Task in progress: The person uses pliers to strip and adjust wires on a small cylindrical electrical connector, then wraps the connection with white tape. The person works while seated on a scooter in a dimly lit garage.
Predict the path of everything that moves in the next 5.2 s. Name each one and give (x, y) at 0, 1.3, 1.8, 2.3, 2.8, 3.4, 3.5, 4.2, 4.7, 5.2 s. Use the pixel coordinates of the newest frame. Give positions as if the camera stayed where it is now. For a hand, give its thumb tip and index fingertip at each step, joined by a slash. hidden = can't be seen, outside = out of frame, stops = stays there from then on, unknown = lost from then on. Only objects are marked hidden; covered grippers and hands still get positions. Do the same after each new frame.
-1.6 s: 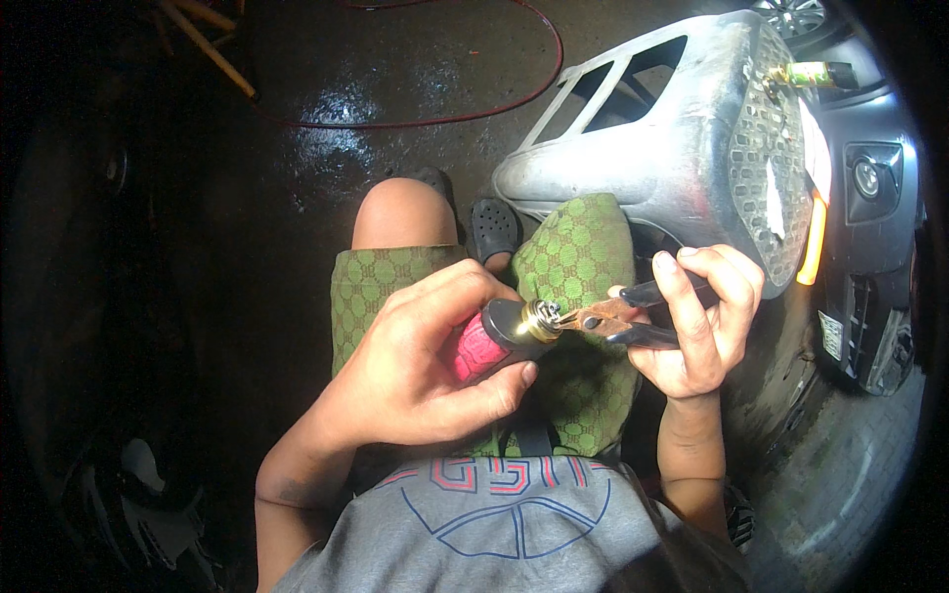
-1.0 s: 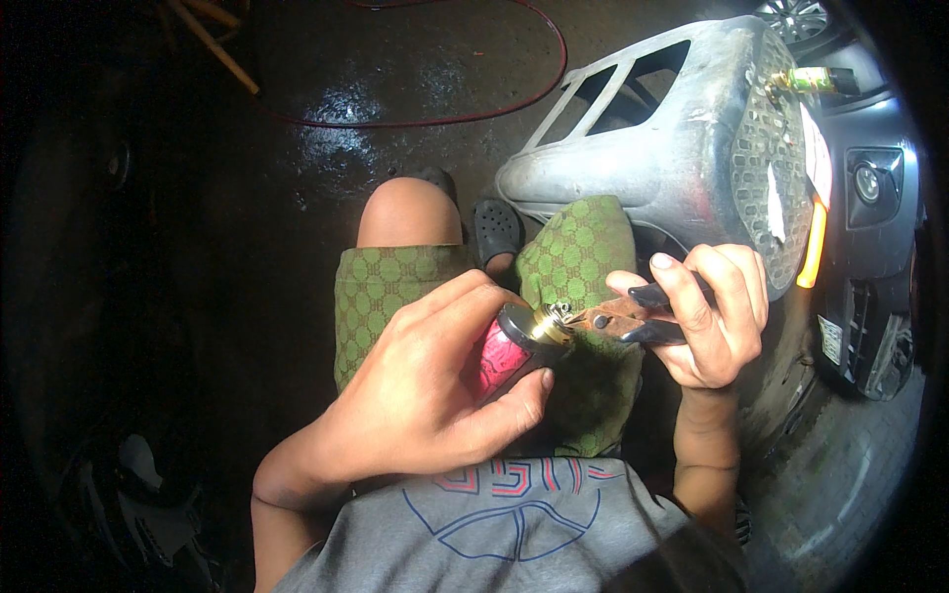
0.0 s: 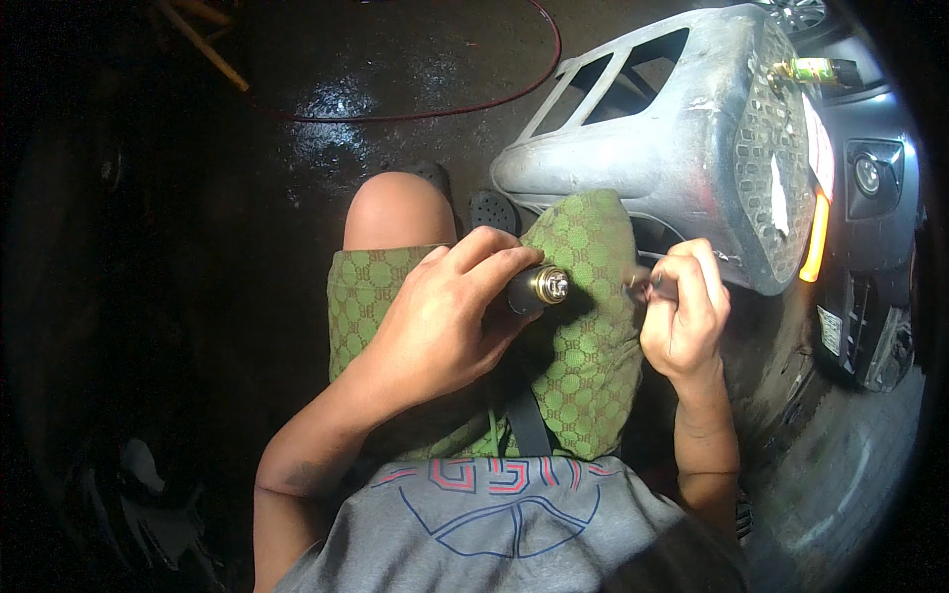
pink and black cylindrical device with brass top: (534, 289) (531, 303) (485, 281) (487, 286) (501, 295) (509, 280) (517, 282) (531, 283) stops
rusty pliers with black handles: (649, 285) (622, 320) (693, 304) (794, 178) (799, 168) (799, 168) (799, 168) (799, 168) hidden hidden
white cotton-like strip: (778, 199) (778, 199) (778, 199) (778, 199) (778, 199) (771, 190) (770, 179) (567, 346) (567, 359) (542, 343)
left hand: (518, 318)/(532, 258) (492, 319)/(535, 258) (491, 309)/(502, 246) (486, 303)/(497, 257) (486, 308)/(514, 267) (501, 297)/(514, 248) (507, 299)/(519, 248) (537, 371)/(541, 313) (529, 364)/(535, 351) (515, 352)/(525, 336)
right hand: (662, 287)/(657, 275) (555, 320)/(610, 325) (643, 290)/(697, 282) (784, 184)/(813, 186) (826, 244)/(795, 199) (756, 183)/(771, 179) (763, 181)/(771, 179) (571, 355)/(586, 340) (544, 376)/(561, 349) (537, 364)/(548, 332)

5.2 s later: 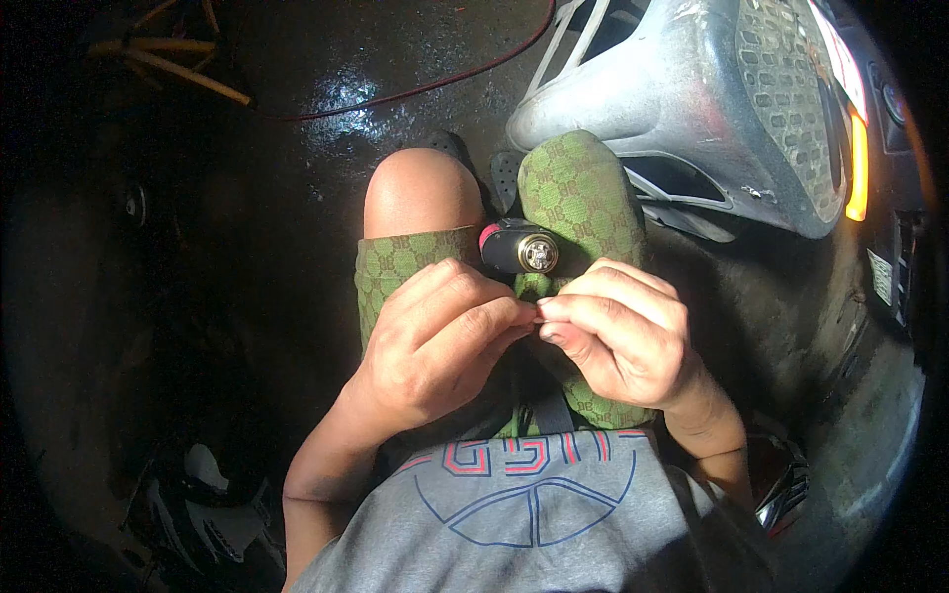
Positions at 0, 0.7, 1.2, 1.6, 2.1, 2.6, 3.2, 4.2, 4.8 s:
white cotton-like strip: (538, 314) (575, 278) (584, 253) (554, 332) (561, 331) (582, 323) (585, 251) (565, 334) (573, 316)
left hand: (515, 325)/(517, 308) (502, 298)/(512, 277) (460, 254)/(456, 251) (542, 358)/(555, 323) (516, 340)/(525, 317) (519, 338)/(532, 315) (326, 214)/(368, 232) (512, 346)/(535, 321) (503, 325)/(525, 311)
right hand: (538, 337)/(543, 303) (568, 276)/(579, 268) (579, 255)/(585, 249) (570, 340)/(569, 324) (540, 378)/(541, 304) (561, 330)/(562, 331) (587, 246)/(586, 245) (560, 349)/(566, 331) (555, 318)/(563, 312)

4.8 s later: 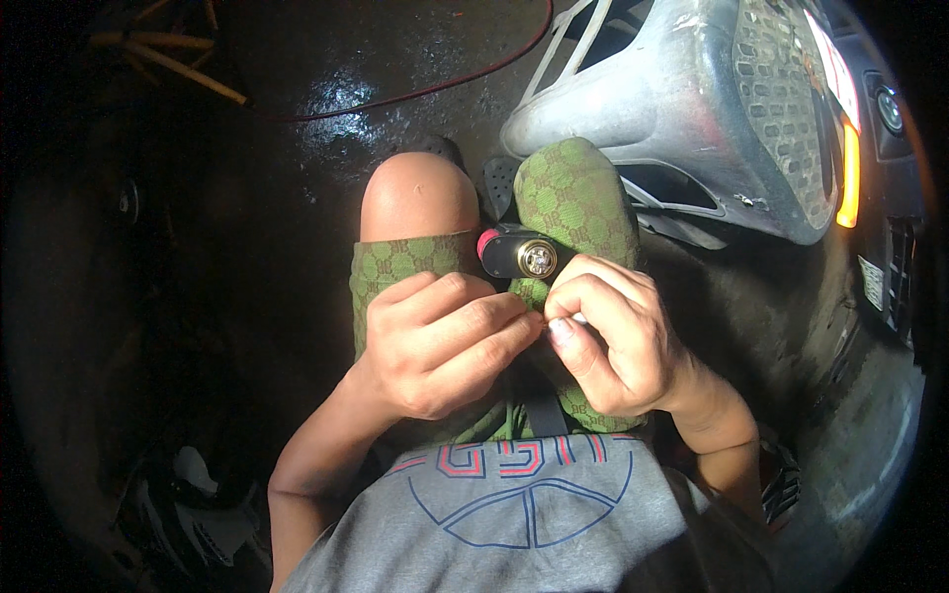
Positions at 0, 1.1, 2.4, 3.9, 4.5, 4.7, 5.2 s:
white cotton-like strip: (569, 319) (561, 286) (586, 337) (580, 260) stops
left hand: (500, 328)/(522, 314) (523, 311)/(520, 283) (497, 357)/(524, 323) (368, 204)/(382, 204) (481, 267)/(489, 241) (501, 273)/(510, 246) (516, 276)/(524, 260)
right hand: (551, 321)/(559, 315) (574, 291)/(578, 274) (546, 340)/(549, 329) (573, 255)/(574, 252) stops

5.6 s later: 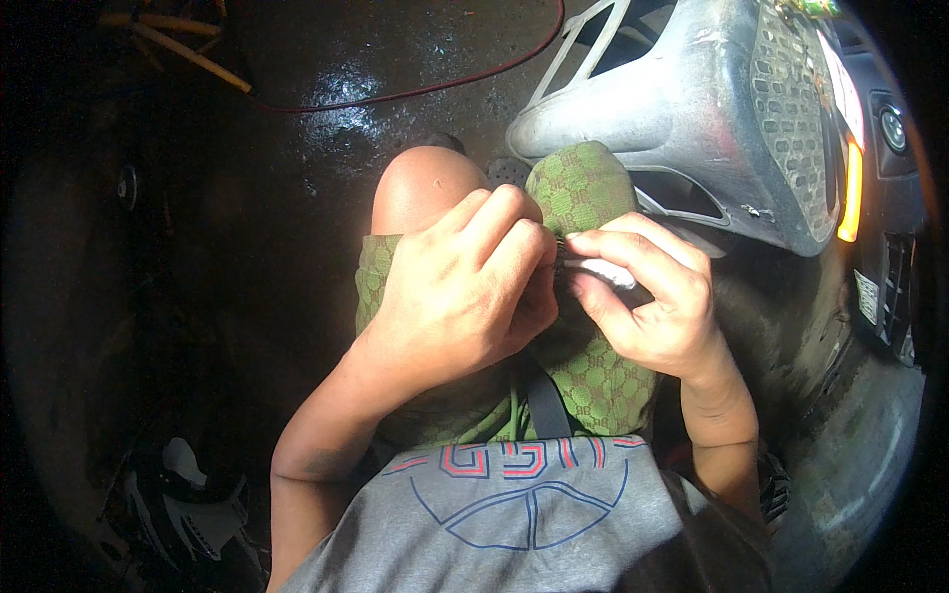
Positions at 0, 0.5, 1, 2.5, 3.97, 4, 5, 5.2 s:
white cotton-like strip: (599, 271) (572, 266) (563, 266) (566, 265) (591, 273) (589, 273) (592, 274) (588, 266)
right hand: (582, 270)/(580, 250) (574, 269)/(581, 252) (566, 286)/(566, 258) (571, 277)/(582, 265) (573, 277)/(580, 262) (574, 277)/(580, 261) (578, 277)/(582, 251) (580, 270)/(588, 253)

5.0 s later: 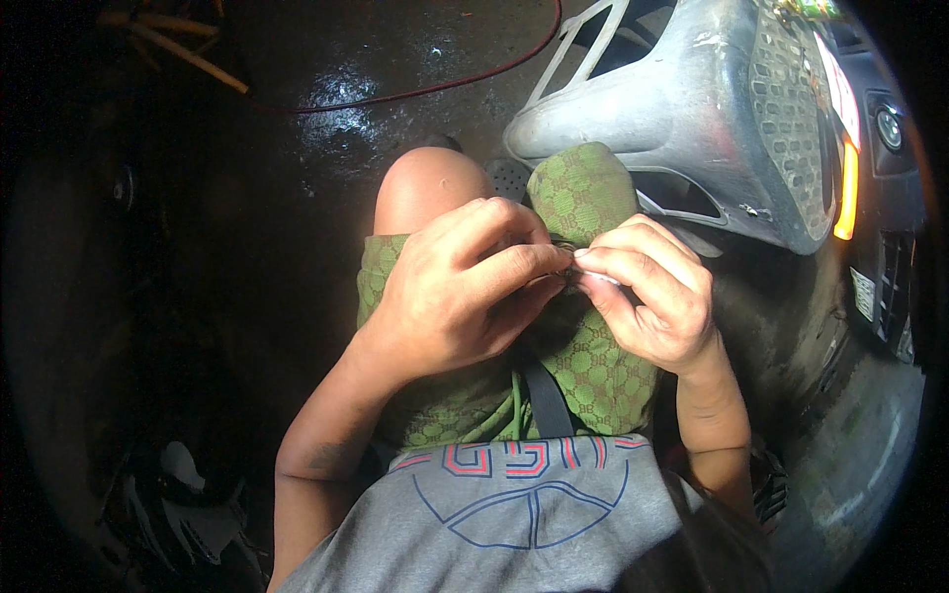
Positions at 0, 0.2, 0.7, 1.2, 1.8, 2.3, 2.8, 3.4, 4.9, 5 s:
white cotton-like strip: (595, 274) (590, 267) (574, 263) (567, 261) (594, 279) (595, 274) (570, 266) (578, 265) hidden hidden

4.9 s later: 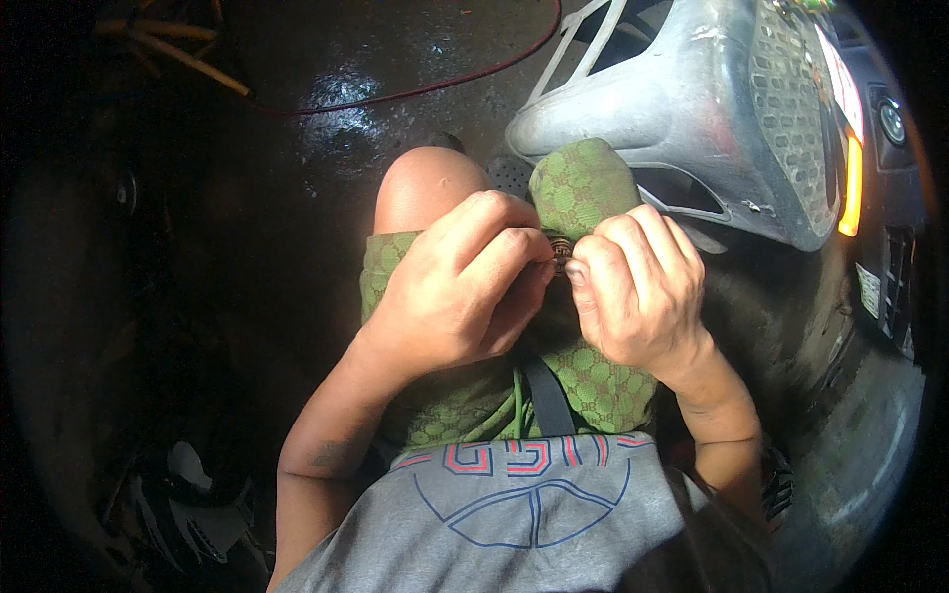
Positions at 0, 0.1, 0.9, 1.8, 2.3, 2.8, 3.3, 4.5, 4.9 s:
white cotton-like strip: hidden hidden hidden (575, 261) (595, 264) (576, 264) (557, 265) (590, 270) (569, 262)
right hand: (566, 266)/(585, 252) (565, 266)/(590, 255) (569, 268)/(576, 255) (581, 270)/(586, 253) (581, 277)/(589, 252) (573, 270)/(583, 253) (571, 269)/(584, 253) (581, 284)/(585, 257) (574, 271)/(584, 259)

